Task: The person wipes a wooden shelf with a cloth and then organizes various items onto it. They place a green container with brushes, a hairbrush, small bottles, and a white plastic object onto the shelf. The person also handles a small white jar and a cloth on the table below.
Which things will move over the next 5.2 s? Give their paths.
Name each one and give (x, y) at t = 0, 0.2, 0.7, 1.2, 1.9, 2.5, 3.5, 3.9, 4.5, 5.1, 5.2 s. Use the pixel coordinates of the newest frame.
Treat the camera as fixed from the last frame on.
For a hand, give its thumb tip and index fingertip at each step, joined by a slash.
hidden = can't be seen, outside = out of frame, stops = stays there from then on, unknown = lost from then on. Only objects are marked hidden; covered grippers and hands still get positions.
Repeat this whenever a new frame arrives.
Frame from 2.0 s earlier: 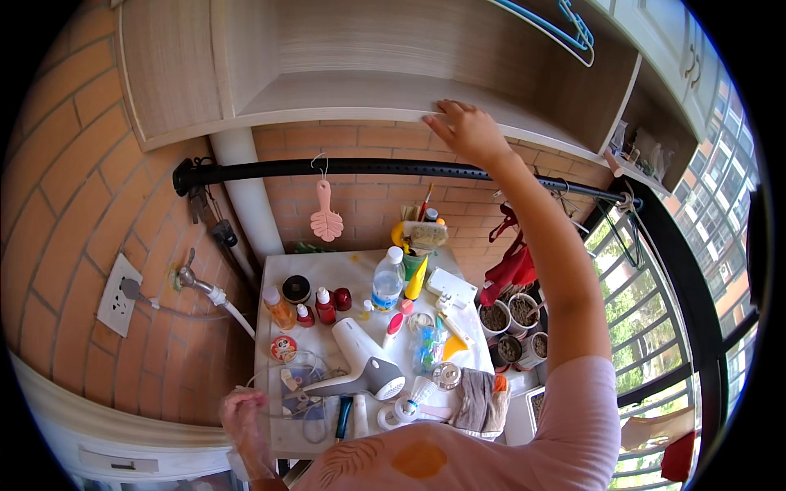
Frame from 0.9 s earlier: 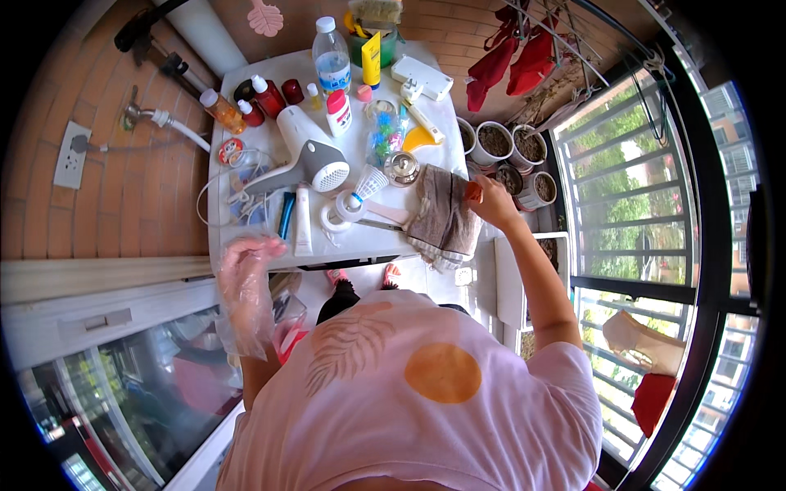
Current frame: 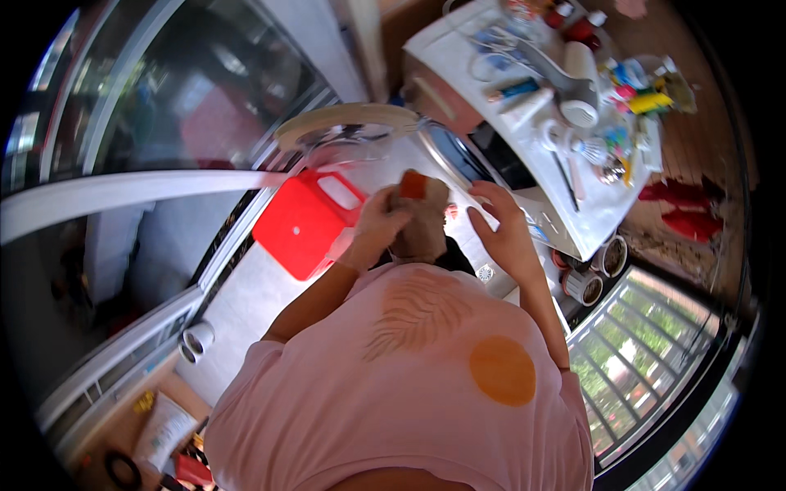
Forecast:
gray cloth with orange patch: (420, 218) (340, 224) (291, 232) stops
green container with brushes: (663, 93) (663, 93) (663, 93) (663, 93) (663, 93) (663, 93) (664, 98) (667, 100) (688, 122) (744, 201) hidden
left hand: (410, 212)/(403, 189) (325, 214)/(325, 207) (316, 206)/(310, 203) (391, 161)/(394, 158) (429, 153)/(429, 149) (446, 129)/(444, 129) (465, 255)/(463, 251) (463, 249)/(462, 249) (456, 242)/(455, 241) (579, 144)/(574, 138) (632, 150)/(627, 136)
right hand: (475, 208)/(476, 187) (450, 232)/(448, 221) (474, 239)/(472, 230) (554, 244)/(549, 252) (615, 220)/(616, 213) (668, 150)/(668, 147) (639, 95)/(655, 79) (642, 97)/(654, 82) (659, 119)/(669, 111) (723, 210)/(723, 189) (734, 221)/(733, 194)

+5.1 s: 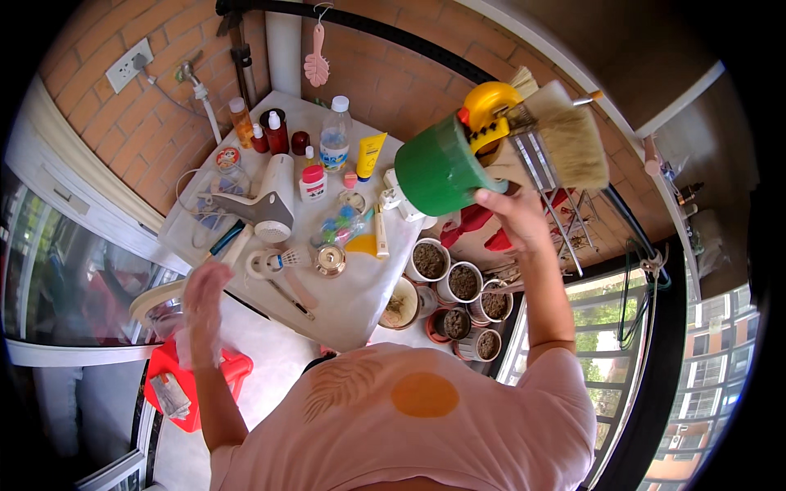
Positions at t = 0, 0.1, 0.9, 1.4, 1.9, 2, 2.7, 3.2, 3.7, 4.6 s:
green container with brushes: (473, 153) (482, 152) (628, 92) (623, 42) (607, 40) (605, 38) (595, 30) (597, 32) (599, 33) (605, 40)
left hand: (218, 278)/(226, 271) (240, 257)/(251, 242) (381, 226)/(406, 220) (364, 240)/(378, 235) (351, 237)/(363, 232) (350, 238)/(361, 233) (340, 237)/(348, 234) (304, 243)/(308, 244) (297, 250)/(300, 254) (297, 260)/(302, 261)
right hand: (477, 195)/(478, 169) (493, 193)/(492, 158) (641, 110)/(622, 95) (610, 35)/(620, 55) (592, 24)/(616, 50) (587, 24)/(615, 50) (570, 15)/(614, 36) (574, 23)/(601, 38) (580, 30)/(603, 39) (584, 39)/(618, 55)

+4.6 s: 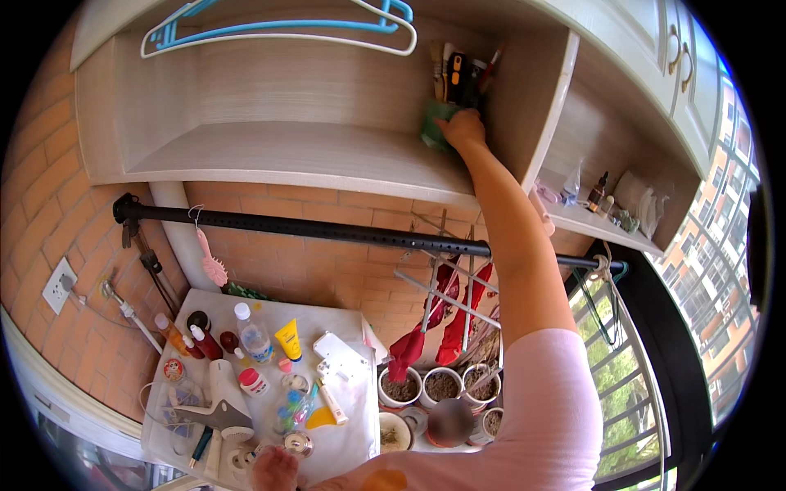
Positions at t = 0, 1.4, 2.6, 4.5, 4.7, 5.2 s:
left hand: (267, 454)/(271, 454) (265, 460)/(269, 456) (274, 457)/(280, 454) (254, 455)/(260, 453) (254, 455)/(261, 453) (242, 475)/(246, 468)

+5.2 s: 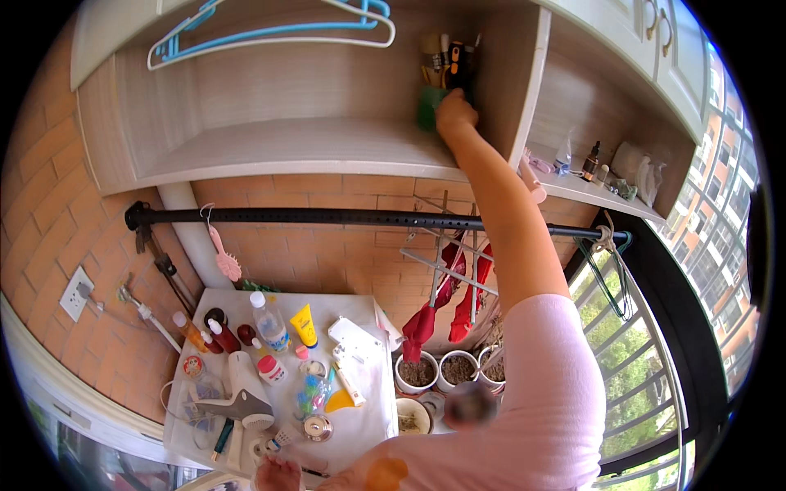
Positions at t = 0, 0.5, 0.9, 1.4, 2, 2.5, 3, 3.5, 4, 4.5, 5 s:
pink vented hairbrush: (532, 179) (532, 179) (532, 179) (532, 179) (532, 179) (540, 163) (585, 202) (546, 88) (472, 66) (475, 71) (478, 70)
left hand: (262, 464)/(265, 456) (268, 463)/(273, 460) (272, 467)/(276, 463) (267, 471)/(271, 467) (303, 447)/(304, 443) (329, 453)/(332, 449) (361, 450)/(362, 444) (324, 466)/(324, 462) (283, 469)/(286, 468) (278, 454)/(280, 453) (279, 457)/(282, 457)
right hand: (435, 113)/(455, 99) (424, 118)/(423, 118) (431, 103)/(440, 99) (416, 106)/(422, 96) (536, 226)/(530, 224) (522, 177)/(507, 186) (554, 235)/(537, 227) (519, 113)/(506, 103) (451, 85)/(457, 88) (456, 115)/(466, 106) (456, 126)/(462, 124)

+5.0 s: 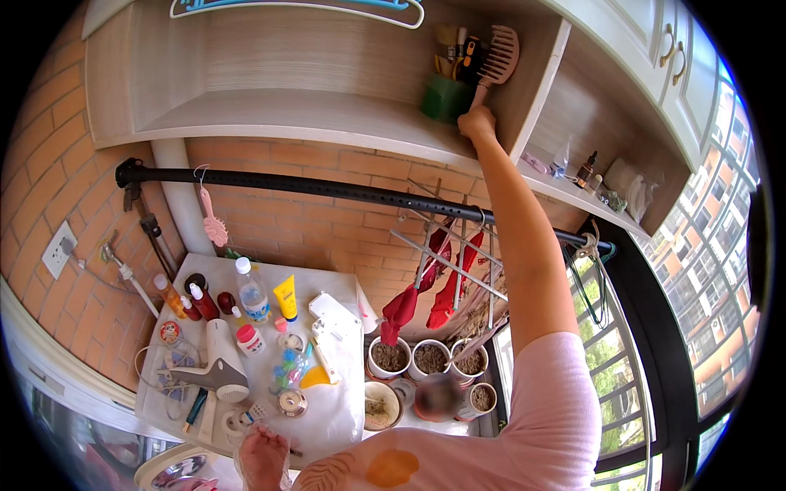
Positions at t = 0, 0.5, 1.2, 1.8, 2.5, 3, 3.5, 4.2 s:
pink vented hairbrush: (494, 68) (493, 68) (416, 40) (410, 47) stops
left hand: (254, 430)/(258, 430) (257, 435)/(259, 433) (251, 433)/(255, 429) (240, 431)/(243, 428) (244, 421)/(250, 419) (275, 415)/(285, 416) (314, 436)/(320, 436) (344, 424)/(346, 421)
right hand: (464, 118)/(470, 117) (461, 116)/(477, 109) (393, 80)/(396, 79) (398, 91)/(401, 87) (388, 93)/(392, 91) (609, 162)/(613, 158) (574, 160)/(587, 153) (588, 171)/(591, 177)

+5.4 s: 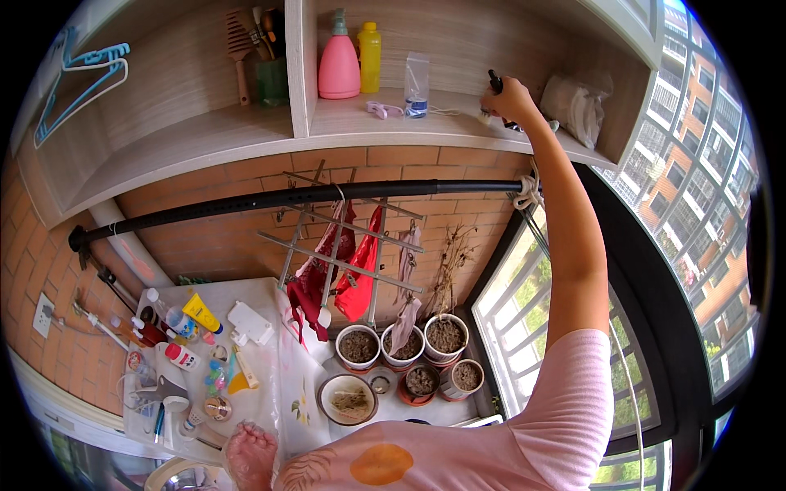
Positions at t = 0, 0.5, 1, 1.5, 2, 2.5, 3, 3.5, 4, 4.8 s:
dark dropper bottle: (501, 97) (498, 97) (493, 103) (464, 82) (471, 70) (111, 373) (60, 397) (64, 314) (96, 173) (136, 158)
small vial with white cap: (488, 115) (483, 111) (484, 113) (468, 98) (436, 73) (103, 379) (55, 395) (57, 313) (86, 173) (125, 163)
clear zip bag with blue-white jar: (416, 87) (416, 87) (416, 87) (417, 89) (405, 79) (114, 388) (82, 424) (74, 381) (67, 325) (78, 317)
right hand: (485, 96)/(494, 98) (482, 97)/(492, 98) (479, 109)/(489, 100) (442, 72)/(439, 65) (440, 51)/(442, 43) (99, 354)/(104, 318) (61, 393)/(53, 362) (63, 312)/(65, 285) (95, 168)/(105, 166) (131, 149)/(141, 144)

